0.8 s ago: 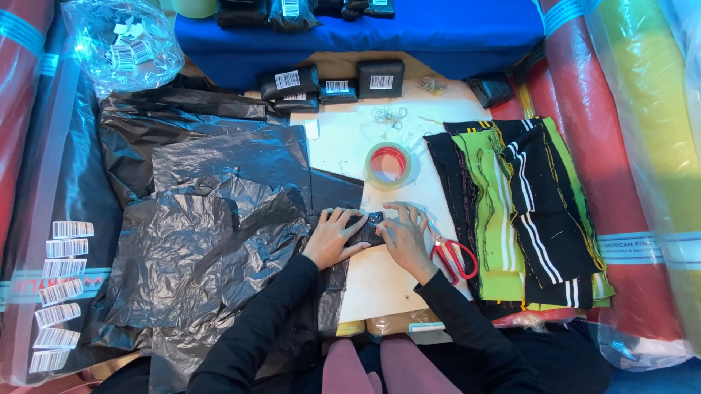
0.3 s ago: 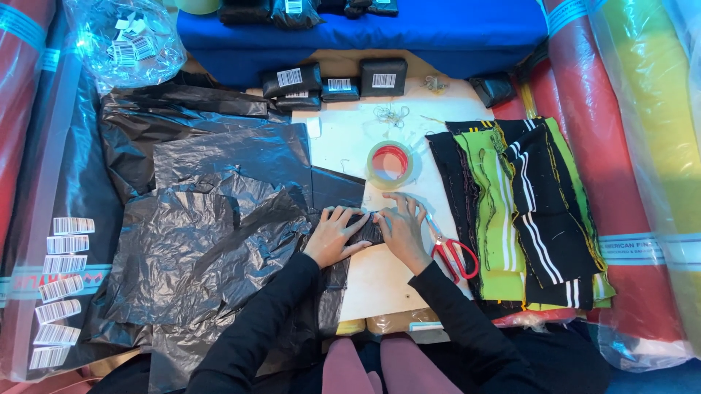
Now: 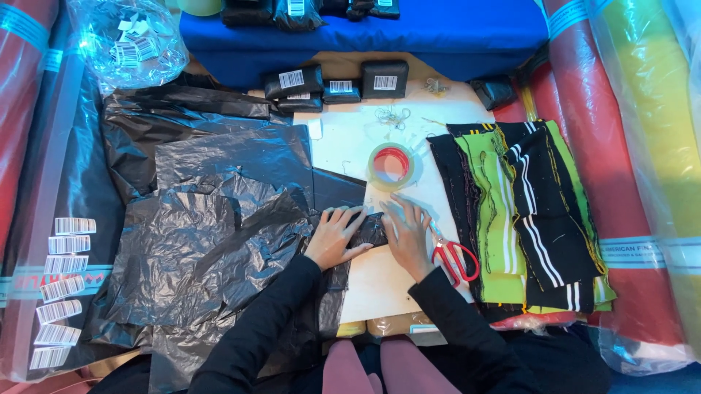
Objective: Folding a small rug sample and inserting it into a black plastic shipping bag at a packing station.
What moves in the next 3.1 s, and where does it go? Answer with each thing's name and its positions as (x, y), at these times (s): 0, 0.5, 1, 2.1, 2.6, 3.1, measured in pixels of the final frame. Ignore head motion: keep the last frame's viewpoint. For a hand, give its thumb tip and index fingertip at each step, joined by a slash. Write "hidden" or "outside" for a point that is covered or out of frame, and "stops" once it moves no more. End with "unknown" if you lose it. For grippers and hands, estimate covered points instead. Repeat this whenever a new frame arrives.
small black plastic-wrapped package: (369, 230) (368, 229) (369, 229) (369, 230) (380, 239) (376, 238)
left hand: (373, 246)/(368, 212) (370, 241)/(369, 203) (373, 242)/(363, 199) (356, 236)/(349, 219) (369, 267)/(360, 238) (373, 259)/(364, 213)
right hand: (385, 218)/(381, 209) (363, 241)/(370, 213) (366, 246)/(371, 217) (379, 238)/(389, 219) (414, 247)/(393, 227) (381, 246)/(383, 214)

